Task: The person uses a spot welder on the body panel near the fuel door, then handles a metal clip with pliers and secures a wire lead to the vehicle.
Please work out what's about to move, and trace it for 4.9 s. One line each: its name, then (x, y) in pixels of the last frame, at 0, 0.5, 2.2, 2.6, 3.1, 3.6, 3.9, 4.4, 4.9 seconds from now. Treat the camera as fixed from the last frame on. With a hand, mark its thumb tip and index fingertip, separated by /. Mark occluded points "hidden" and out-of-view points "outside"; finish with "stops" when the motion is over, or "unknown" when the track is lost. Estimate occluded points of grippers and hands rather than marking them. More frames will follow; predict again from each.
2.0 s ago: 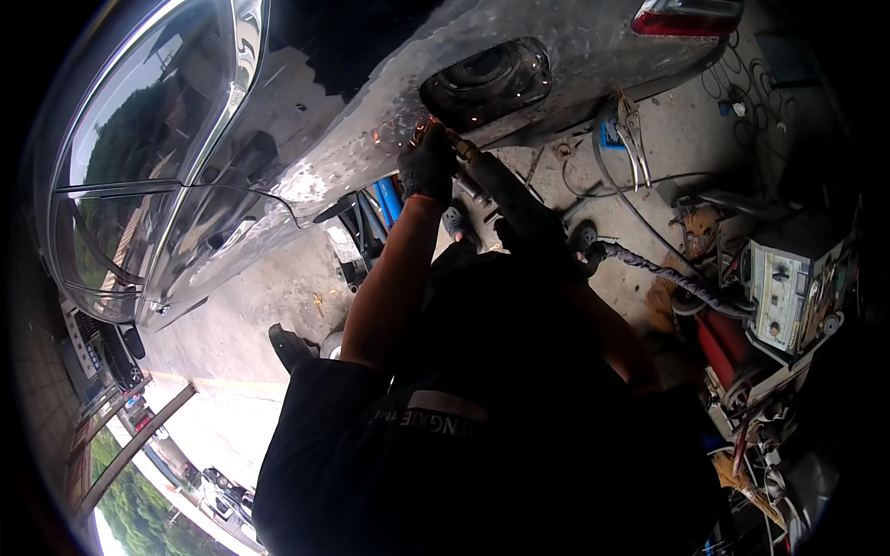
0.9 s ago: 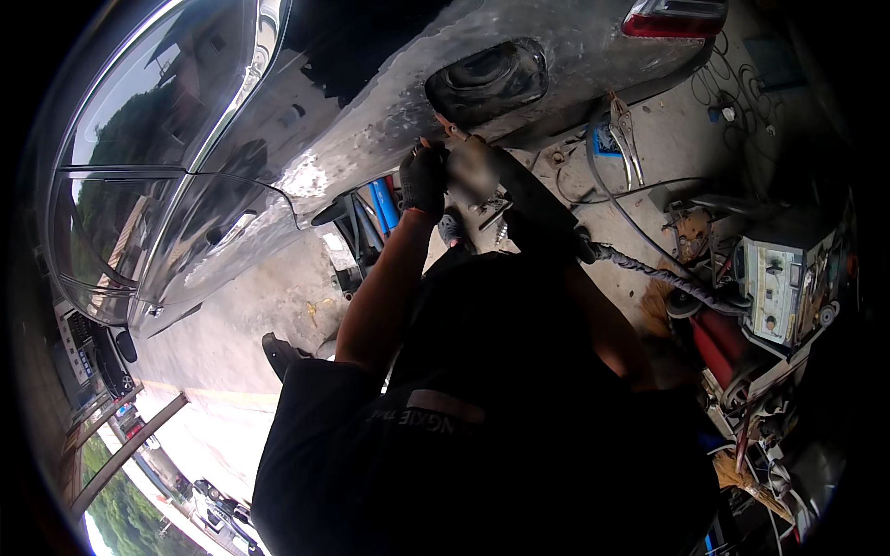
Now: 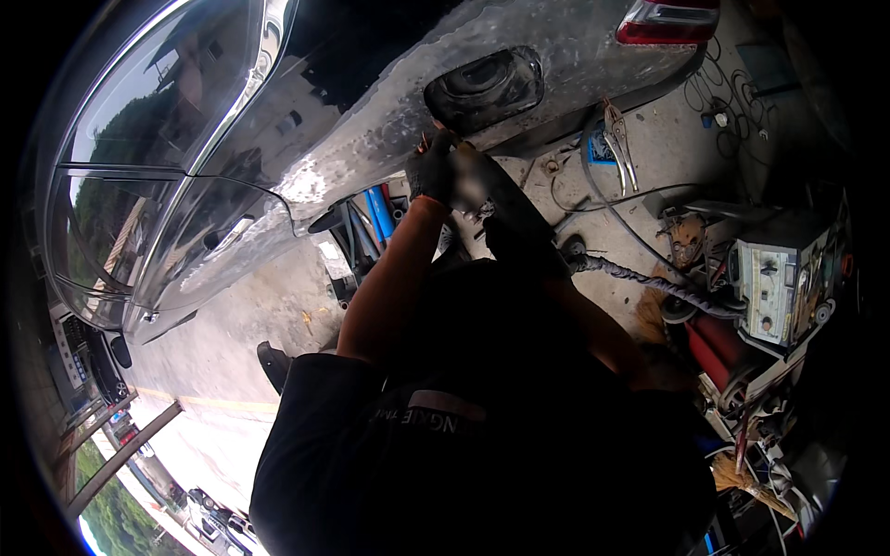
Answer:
spot welder gun: (509, 197) (523, 215) (525, 182) (529, 176) (531, 174) (554, 183) (557, 185) (545, 193) (538, 201)
left hand: (447, 133)/(450, 140) (468, 174)/(467, 159) (447, 158)/(455, 139) (448, 143)/(449, 133) (446, 124)/(452, 129) (449, 127)/(446, 133) (446, 166)/(445, 143) (425, 156)/(434, 156) (443, 171)/(451, 167)
right hand: (491, 221)/(488, 193) (520, 248)/(520, 228) (503, 221)/(498, 208) (507, 216)/(510, 204) (504, 215)/(502, 203) (539, 211)/(527, 201) (528, 227)/(525, 216) (523, 237)/(523, 226) (515, 242)/(513, 233)

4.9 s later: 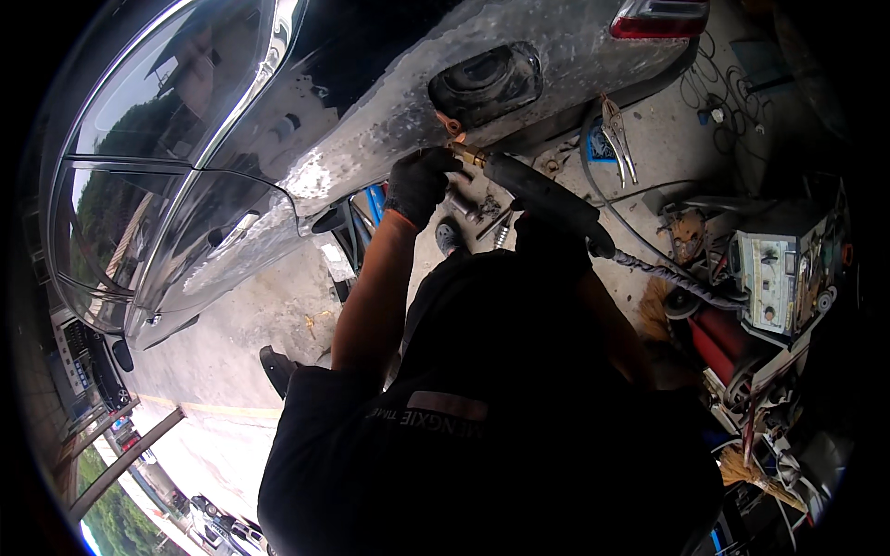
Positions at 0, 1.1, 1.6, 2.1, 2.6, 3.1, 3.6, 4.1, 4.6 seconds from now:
spot welder gun: (540, 192) (534, 171) (536, 153) (542, 149) (572, 148) (560, 166) (539, 179) (533, 160) (532, 159)
left hand: (447, 163)/(454, 159) (449, 130)/(455, 133) (441, 120)/(453, 122) (443, 118)/(452, 126) (450, 120)/(450, 130) (441, 145)/(442, 140) (432, 129)/(438, 128) (449, 128)/(455, 125) (447, 125)/(456, 125)
right hand: (519, 232)/(516, 223) (510, 215)/(509, 205) (515, 191)/(518, 184) (519, 197)/(518, 196) (550, 178)/(541, 171) (539, 202)/(534, 186) (522, 223)/(519, 217) (508, 205)/(510, 207) (509, 202)/(513, 197)

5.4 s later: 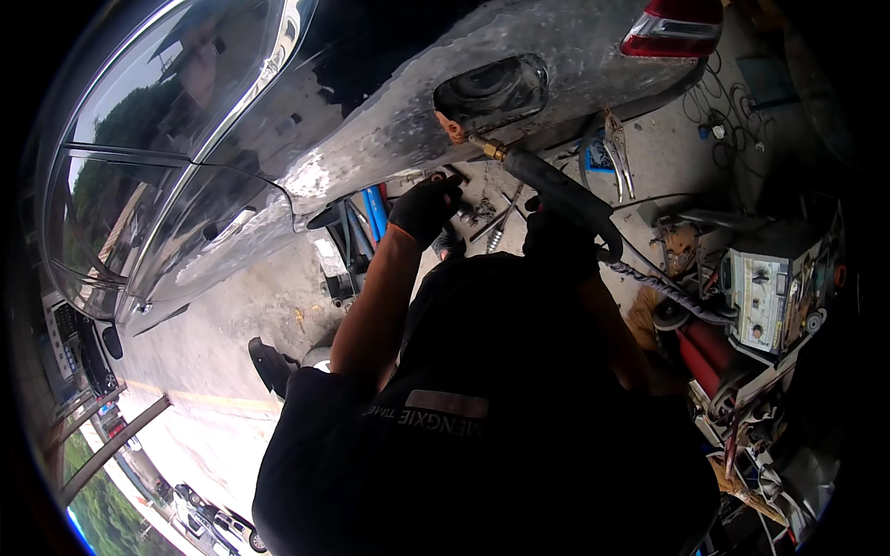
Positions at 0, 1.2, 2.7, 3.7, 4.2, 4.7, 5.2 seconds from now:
spot welder gun: (556, 188) (602, 251) (503, 264) hidden hidden hidden hidden
left hand: (452, 203)/(460, 180) (493, 278)/(489, 279) (455, 251)/(454, 253) (438, 240)/(426, 239) (482, 190)/(481, 189) (529, 212)/(526, 209) (529, 225)/(525, 227)
right hand: (527, 231)/(525, 223) (577, 277)/(577, 265) (509, 261)/(515, 265) (483, 264)/(489, 253) (512, 343)/(507, 342) (497, 347)/(496, 343) (526, 348)/(523, 346)

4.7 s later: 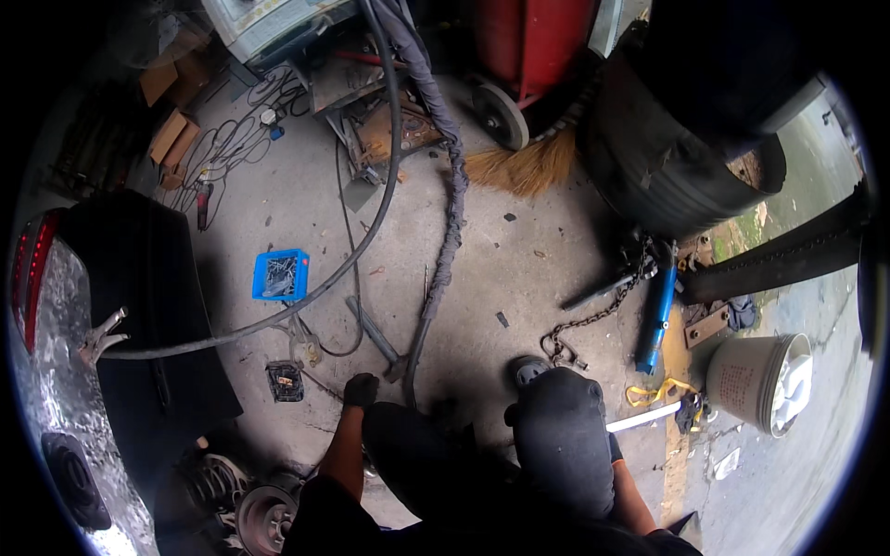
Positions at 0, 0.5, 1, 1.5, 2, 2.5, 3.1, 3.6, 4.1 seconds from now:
left hand: (380, 376)/(380, 377) (388, 384)/(393, 389) (418, 510)/(419, 513) outside (216, 417)/(225, 412) outside outside unknown
right hand: (596, 433)/(590, 432) (604, 382)/(603, 383) (624, 384)/(633, 384) (563, 342)/(588, 348) outside outside outside outside unknown

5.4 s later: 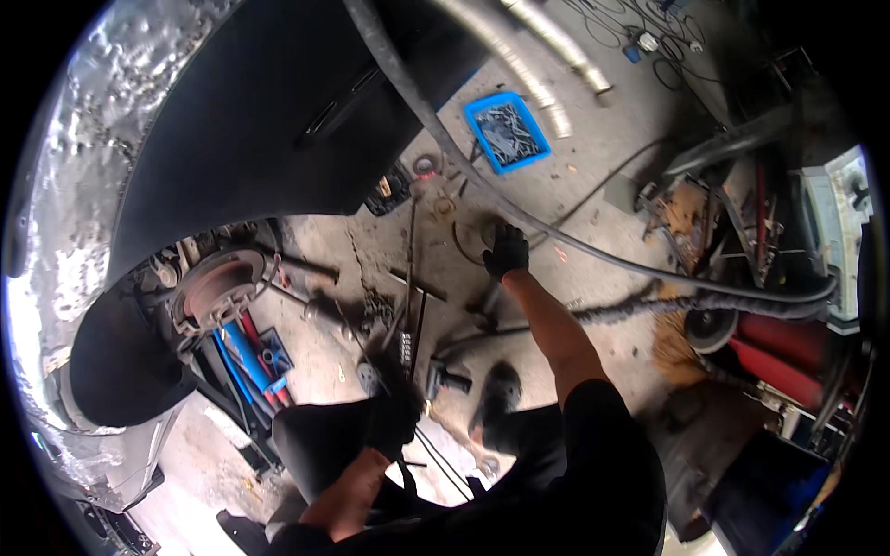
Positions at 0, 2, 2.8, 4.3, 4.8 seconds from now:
long hooked pulling rods: (414, 431) hidden hidden (148, 511) outside
left hand: (414, 403)/(416, 410) outside unknown
right hand: (490, 254)/(502, 229) outside unknown

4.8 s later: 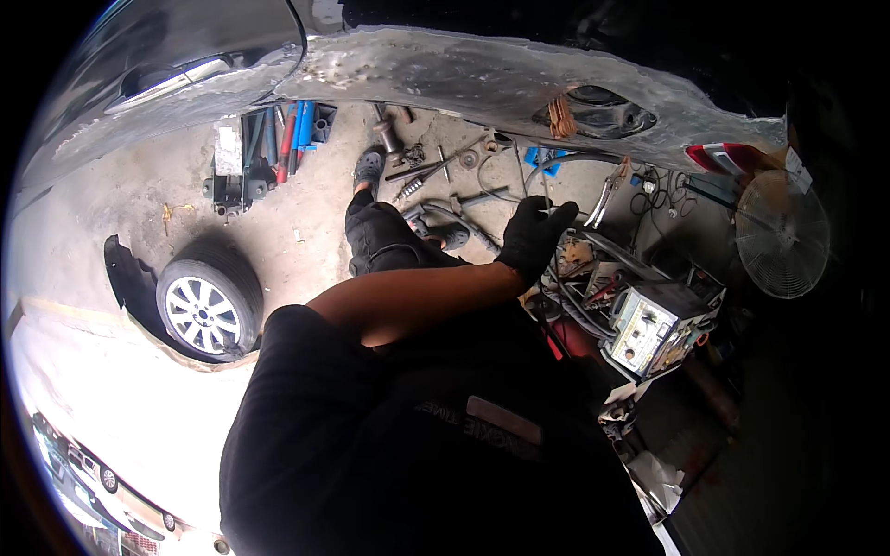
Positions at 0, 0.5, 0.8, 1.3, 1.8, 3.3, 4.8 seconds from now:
long hooked pulling rods: (541, 250) (566, 235) (570, 231) (571, 242) (566, 251) (556, 252) (569, 237)
dark metal bar: hidden hidden hidden hidden hidden (524, 295) (544, 284)
left hand: (568, 211)/(551, 208) (604, 219)/(579, 204) (597, 218)/(586, 204) (583, 188)/(580, 194) (554, 127)/(562, 141) (572, 165)/(555, 159) (580, 167)/(571, 183)
right hand: (564, 371)/(570, 369) (571, 369)/(576, 364) (576, 367)/(581, 362) (575, 360)/(577, 360) (558, 357)/(561, 359) (549, 353)/(550, 354) (558, 334)/(560, 334)

